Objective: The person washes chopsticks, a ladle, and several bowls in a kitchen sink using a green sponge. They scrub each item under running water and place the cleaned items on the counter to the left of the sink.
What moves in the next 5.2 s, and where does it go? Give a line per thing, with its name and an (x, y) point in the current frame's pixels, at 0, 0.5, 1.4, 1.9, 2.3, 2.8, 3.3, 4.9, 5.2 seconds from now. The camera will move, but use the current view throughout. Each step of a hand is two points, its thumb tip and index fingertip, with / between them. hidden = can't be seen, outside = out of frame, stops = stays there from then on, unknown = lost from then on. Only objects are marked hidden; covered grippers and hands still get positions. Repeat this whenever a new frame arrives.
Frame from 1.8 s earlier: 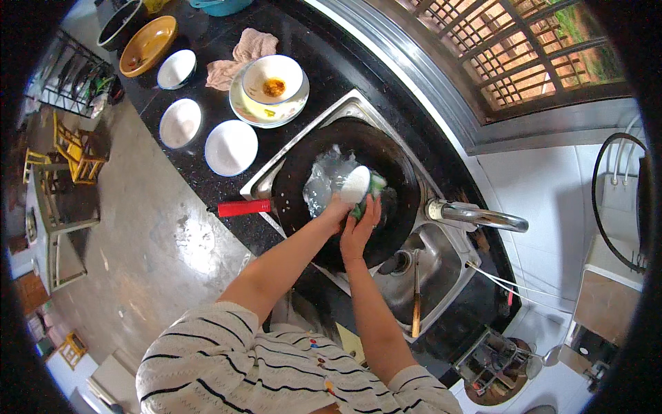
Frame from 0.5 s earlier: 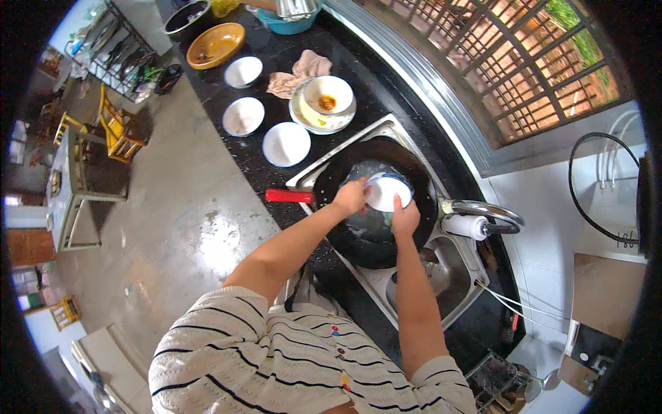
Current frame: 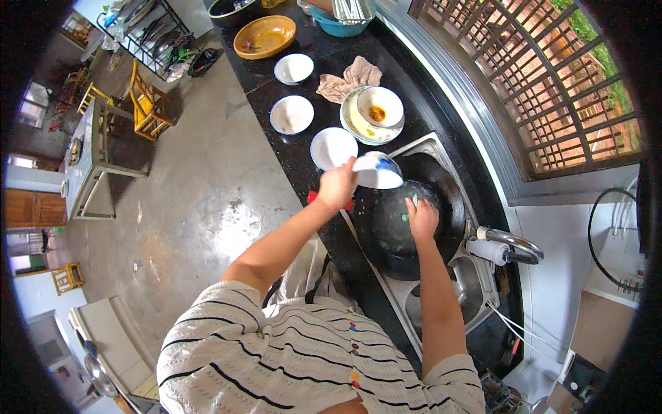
white bowl with blue flowers: (376, 171) (335, 150) stops
white bowl with blue flowers: (379, 108) (379, 108) (393, 194) (402, 212) (410, 218) (399, 220) (403, 220) (406, 215) (410, 201)
green sponge: (412, 202) (405, 213) (408, 222) (412, 208) (402, 221) (405, 209) (406, 218) (415, 205) (409, 215)
left hand: (354, 173)/(353, 163) (320, 150)/(309, 157) (379, 192)/(386, 172) (402, 206)/(396, 196) (398, 207)/(394, 202) (401, 202)/(399, 202) (403, 209)/(405, 200) (402, 202)/(406, 194) (399, 199)/(405, 183)
right hand: (408, 201)/(417, 205) (410, 137)/(415, 137) (392, 224)/(401, 214) (402, 220)/(413, 210) (399, 213)/(398, 211) (404, 212)/(404, 209) (402, 227)/(405, 223) (412, 209)/(425, 202) (398, 218)/(419, 211)

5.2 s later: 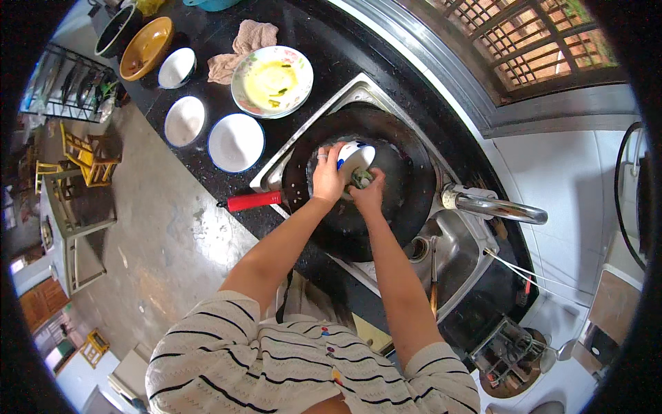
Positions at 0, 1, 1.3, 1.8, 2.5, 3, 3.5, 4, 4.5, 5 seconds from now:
white bowl with blue flowers: (355, 162) (368, 183) (369, 193) (351, 183) (342, 180) (366, 183) (350, 194) (340, 170) (351, 181) (360, 181)
green sponge: (361, 178) (390, 172) (387, 174) (381, 171) (371, 175) (393, 170) (373, 173) (380, 172) (372, 173) (371, 171)
left hand: (340, 166)/(340, 145) (364, 195)/(358, 174) (356, 197)/(364, 199) (339, 167)/(352, 172) (348, 181)/(346, 175) (358, 200)/(361, 192) (338, 177)/(353, 186) (331, 178)/(329, 152) (350, 177)/(342, 166) (350, 174)/(348, 162)
right hand: (350, 184)/(373, 168) (385, 177)/(387, 160) (386, 167)/(375, 167) (377, 169)/(378, 162) (368, 188)/(371, 172) (393, 167)/(380, 169) (377, 170)/(374, 172) (361, 190)/(379, 171) (360, 178)/(372, 172) (342, 190)/(341, 186)

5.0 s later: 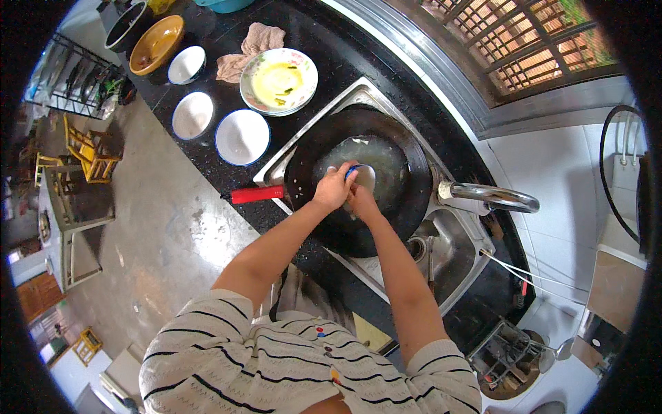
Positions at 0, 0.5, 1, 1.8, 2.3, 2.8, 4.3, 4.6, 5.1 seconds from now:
white bowl with blue flowers: (360, 180) (345, 162) (363, 173) (349, 189) (343, 163) (257, 138) (235, 139) stops
white bowl with blue flowers: (193, 116) (193, 116) (193, 116) (193, 116) (193, 116) (193, 116) (329, 175) (347, 174) (359, 176)
green sponge: (370, 172) (368, 169) (384, 179) (381, 182) (379, 184) (366, 181) (356, 185) (367, 181) (353, 183)
left hand: (350, 173)/(348, 162) (332, 164)/(334, 146) (358, 185)/(353, 174) (356, 205)/(364, 215) (325, 171)/(324, 173) (231, 136)/(221, 133) (314, 176)/(312, 151) (344, 177)/(341, 159) (351, 166)/(348, 158)
right hand: (342, 189)/(341, 186) (357, 192)/(362, 179) (377, 189)/(390, 175) (382, 170)/(365, 176) (373, 187)/(381, 174) (364, 191)/(369, 176) (351, 198)/(355, 184) (359, 182)/(372, 176) (351, 183)/(352, 180)

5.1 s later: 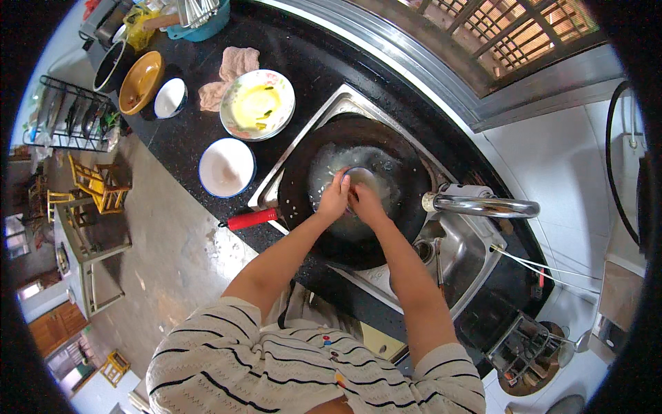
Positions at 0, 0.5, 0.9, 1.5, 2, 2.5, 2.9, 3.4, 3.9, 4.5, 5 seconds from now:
white bowl with blue flowers: (359, 186) (350, 203) (359, 190) (344, 169) (367, 191) (370, 206) (349, 196) (339, 191) (360, 186) (363, 202) (337, 185)
green sponge: (354, 194) (352, 184) (360, 187) (370, 191) (375, 191) (379, 181) (376, 208) (367, 194) (378, 202) (385, 209) (377, 190)
left hand: (349, 178)/(346, 168) (343, 177)/(347, 178) (350, 178)/(351, 170) (333, 176)/(328, 159) (365, 203)/(366, 195) (354, 207)/(364, 209) (336, 191)/(349, 188) (339, 186)/(342, 184) (363, 201)/(365, 193) (346, 190)/(360, 200) (331, 195)/(320, 170)
right hand: (352, 193)/(353, 190) (354, 187)/(352, 178) (345, 203)/(348, 203) (361, 203)/(369, 190) (378, 199)/(385, 185) (387, 175)/(370, 180) (377, 174)/(364, 181) (366, 202)/(368, 186) (383, 189)/(380, 181) (391, 183)/(381, 190) (368, 201)/(378, 180)

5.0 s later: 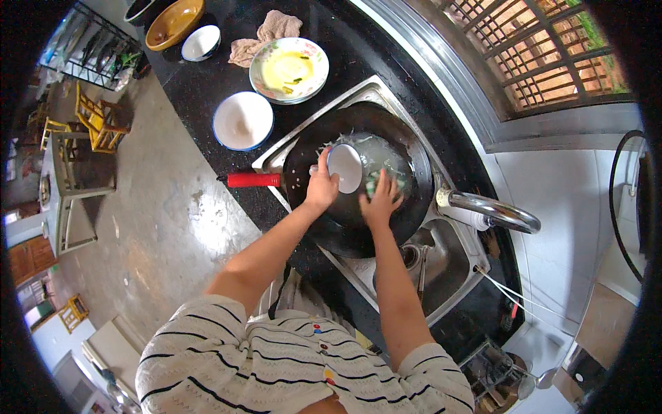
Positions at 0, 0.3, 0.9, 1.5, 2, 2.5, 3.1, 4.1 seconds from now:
white bowl with blue flowers: (343, 169) (356, 170) (362, 180) (370, 175) (311, 144) (243, 119) (218, 90) (217, 59)
white bowl with blue flowers: (201, 43) (201, 43) (201, 43) (201, 43) (201, 43) (201, 43) (202, 43) (338, 170)
white blue-rimmed bowl: hidden hidden hidden hidden hidden hidden (214, 99) (220, 77)
green sponge: (381, 183) (381, 177) (355, 187) (384, 194) (388, 199) (388, 199) (388, 199) (379, 200)
left hand: (335, 177)/(330, 150) (347, 176)/(346, 154) (351, 171)/(348, 162) (342, 173)/(371, 160) (293, 135)/(295, 117) (244, 125)/(239, 97) (212, 59)/(211, 52) (326, 175)/(326, 151)
right hand: (368, 192)/(383, 174) (367, 183)/(382, 173) (356, 169)/(350, 166) (377, 193)/(381, 194) (342, 149)/(353, 136) (288, 140)/(305, 125) (249, 116)/(265, 101) (371, 209)/(377, 194)

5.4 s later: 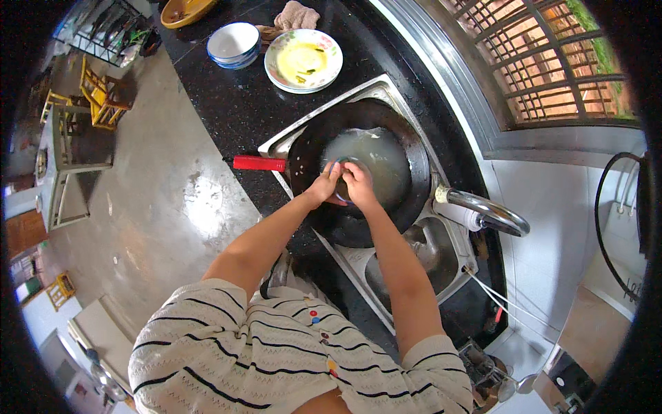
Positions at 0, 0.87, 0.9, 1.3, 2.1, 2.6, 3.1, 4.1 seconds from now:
white bowl with blue flowers: (350, 179) (345, 165) (348, 164) (364, 165) (363, 181) (346, 173) (348, 168) (355, 188)
green sponge: (346, 176) (378, 171) (376, 174) (378, 183) (389, 182) (381, 174) (368, 186) (383, 185)
left hand: (338, 164)/(337, 163) (331, 162)/(334, 146) (331, 161)/(333, 144) (358, 177)/(353, 167) (355, 181)/(365, 192) (349, 169)/(351, 168) (357, 183)/(354, 175) (346, 182)/(355, 178)
right hand: (347, 173)/(345, 165) (369, 179)/(370, 169) (367, 182)/(368, 172) (374, 190)/(384, 176) (389, 167)/(374, 165) (373, 180)/(385, 170) (373, 180)/(371, 174) (385, 174)/(378, 178)

